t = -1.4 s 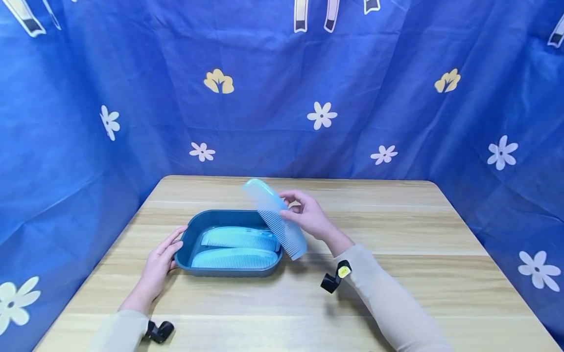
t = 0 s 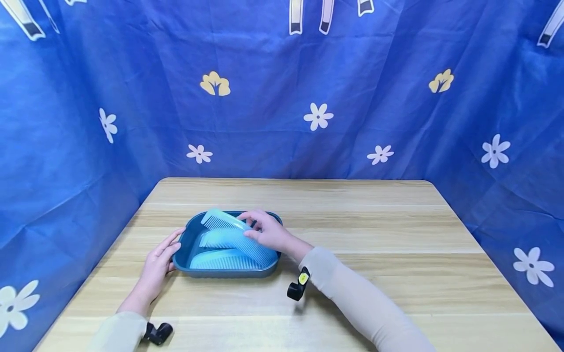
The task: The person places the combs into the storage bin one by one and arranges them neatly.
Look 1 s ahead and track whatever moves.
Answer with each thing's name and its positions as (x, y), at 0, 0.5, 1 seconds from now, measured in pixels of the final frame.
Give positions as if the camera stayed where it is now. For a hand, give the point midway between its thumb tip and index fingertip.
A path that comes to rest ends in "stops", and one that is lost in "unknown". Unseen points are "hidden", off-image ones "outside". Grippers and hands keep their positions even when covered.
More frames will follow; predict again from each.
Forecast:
light blue plastic comb: (238, 238) (230, 244) (230, 256)
right hand: (225, 227) (214, 239) (215, 246)

